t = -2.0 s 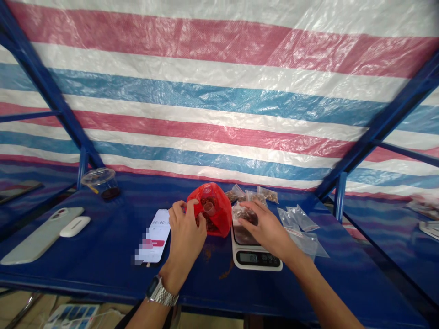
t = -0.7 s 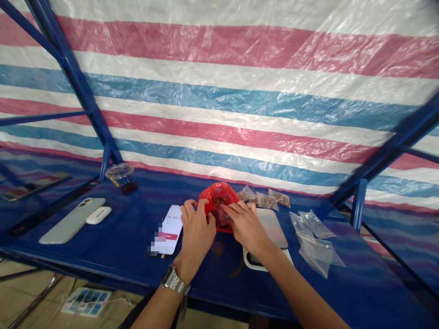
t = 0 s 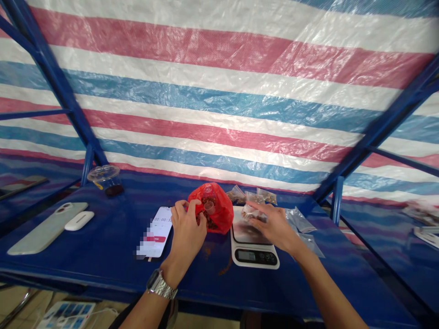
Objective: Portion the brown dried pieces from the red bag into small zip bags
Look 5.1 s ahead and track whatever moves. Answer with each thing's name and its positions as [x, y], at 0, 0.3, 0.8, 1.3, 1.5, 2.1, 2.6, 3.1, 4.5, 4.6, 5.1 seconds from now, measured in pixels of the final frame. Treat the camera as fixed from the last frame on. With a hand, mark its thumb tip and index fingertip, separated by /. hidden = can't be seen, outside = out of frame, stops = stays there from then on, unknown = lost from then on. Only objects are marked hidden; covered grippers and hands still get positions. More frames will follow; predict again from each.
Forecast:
small zip bag of brown pieces: [253, 213] [253, 224] [253, 224] [252, 223] [252, 218] [243, 227] [242, 228] [238, 228] [241, 225] stops
left hand: [198, 213]/[200, 204] [200, 213]/[202, 204] [202, 213]/[204, 204] [203, 213]/[206, 205] [218, 218]/[223, 215] [238, 216]/[241, 216] [239, 219]/[242, 220] [233, 218]/[235, 219] [235, 221]/[238, 218] stops
right hand: [250, 218]/[245, 203] [262, 213]/[256, 198] [273, 204]/[265, 200] [254, 219]/[251, 208] [251, 221]/[249, 209] [252, 220]/[248, 214] [250, 219]/[245, 218] [243, 221]/[238, 217] stops

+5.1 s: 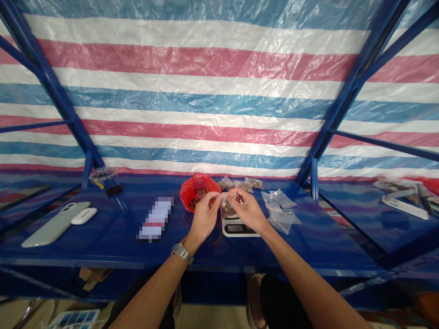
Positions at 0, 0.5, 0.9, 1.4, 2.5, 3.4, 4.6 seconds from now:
small zip bag of brown pieces: [228, 204] [227, 204] [222, 204] [252, 176] [242, 184] stops
small clear zip bag: hidden hidden hidden hidden [258, 201] [187, 190] [178, 190]
left hand: [221, 197]/[223, 198] [225, 198]/[225, 198] [217, 197]/[218, 201] [208, 190]/[210, 182] [241, 212]/[235, 189] [188, 198]/[183, 190] [185, 194]/[182, 188]
right hand: [227, 195]/[225, 197] [226, 197]/[223, 199] [224, 197]/[221, 199] [252, 168]/[250, 169] [253, 196]/[252, 197] [202, 197]/[202, 194] [203, 199]/[193, 199]

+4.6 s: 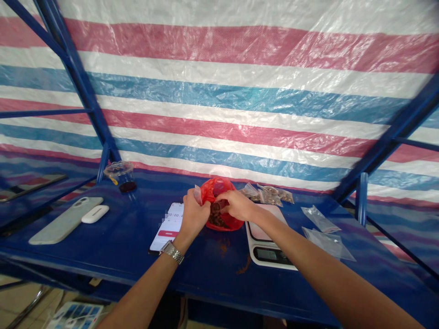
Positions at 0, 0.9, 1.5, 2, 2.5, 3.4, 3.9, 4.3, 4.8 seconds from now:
small clear zip bag: [197, 195] [213, 201] [211, 199] [206, 212] [199, 205] [199, 201] [211, 202] [208, 199] [202, 203]
small clear plastic scoop cup: [221, 205] [225, 196] [219, 191] [220, 216] [229, 206] [228, 204] [223, 196] [225, 185] [225, 202]
left hand: [205, 201]/[201, 193] [223, 201]/[218, 193] [219, 196]/[213, 194] [210, 219]/[205, 213] [205, 205]/[203, 205] [211, 199]/[203, 200] [217, 202]/[215, 198] [216, 197]/[210, 197] [200, 202]/[199, 197]
right hand: [226, 209]/[214, 207] [230, 199]/[214, 191] [228, 195]/[211, 186] [228, 220]/[215, 218] [238, 212]/[229, 211] [227, 209]/[221, 202] [228, 201]/[212, 193] [231, 192]/[216, 183] [233, 208]/[222, 204]

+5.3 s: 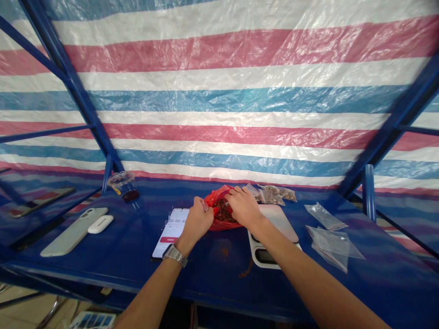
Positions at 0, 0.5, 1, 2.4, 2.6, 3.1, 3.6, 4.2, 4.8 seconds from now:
small clear zip bag: [205, 207] [203, 204] [199, 204] [203, 201] [200, 206] [208, 213] [205, 220] [207, 210] [210, 208]
small clear plastic scoop cup: [228, 203] [227, 202] [227, 207] [226, 189] [229, 219] [232, 217] [227, 213] [223, 200] [216, 198]
left hand: [209, 208]/[206, 205] [209, 202]/[206, 200] [207, 200]/[204, 199] [209, 197]/[204, 197] [209, 205]/[199, 203] [211, 216]/[208, 211] [215, 204]/[207, 207] [213, 208]/[209, 210] [215, 210]/[212, 207]
right hand: [232, 206]/[226, 200] [235, 205]/[228, 200] [229, 213]/[220, 208] [229, 196]/[219, 189] [236, 221]/[227, 220] [241, 220]/[230, 215] [229, 220]/[221, 215] [226, 207]/[219, 200] [221, 202]/[209, 197]

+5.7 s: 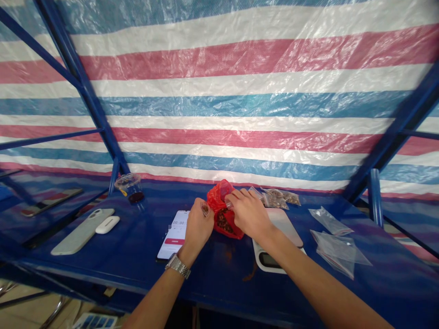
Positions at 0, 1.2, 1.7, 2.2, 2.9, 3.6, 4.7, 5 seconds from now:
small clear zip bag: [206, 211] [208, 216] [212, 230] [206, 224] [212, 212] [210, 204] [278, 225] [279, 225]
small clear plastic scoop cup: [227, 196] [233, 210] [234, 215] [233, 212] [216, 202] [226, 203] hidden hidden
left hand: [210, 209]/[208, 209] [208, 215]/[208, 214] [216, 216]/[213, 213] [209, 207]/[205, 208] [217, 209]/[215, 208] [219, 209]/[209, 197] [247, 214]/[247, 205] [248, 218]/[253, 216]
right hand: [236, 210]/[226, 205] [241, 216]/[233, 210] [242, 219]/[231, 211] [236, 216]/[229, 212] [225, 206]/[210, 203] [219, 212]/[218, 209] [277, 206]/[272, 211] [290, 199]/[281, 198]

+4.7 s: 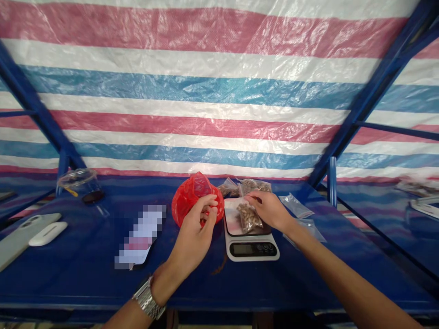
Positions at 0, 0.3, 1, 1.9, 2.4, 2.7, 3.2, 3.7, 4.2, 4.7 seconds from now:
small clear zip bag: [248, 216] [247, 215] [247, 215] [244, 211] [244, 209] [226, 192] [199, 200] [195, 199] [207, 196] [203, 194]
left hand: [215, 207]/[217, 198] [217, 211]/[223, 209] [222, 216]/[230, 223] [201, 210]/[208, 210] [186, 208]/[191, 207] [184, 209]/[189, 208] [185, 210]/[188, 208] [195, 203]/[195, 191] [197, 202]/[188, 182] [199, 198]/[203, 194]
right hand: [249, 196]/[245, 202] [260, 188]/[253, 188] [259, 203]/[256, 211] [240, 210]/[245, 196] [244, 209]/[241, 195] [229, 196]/[222, 181] [209, 199]/[190, 192] [203, 201]/[183, 194] [209, 198]/[202, 184] [206, 206]/[209, 184]

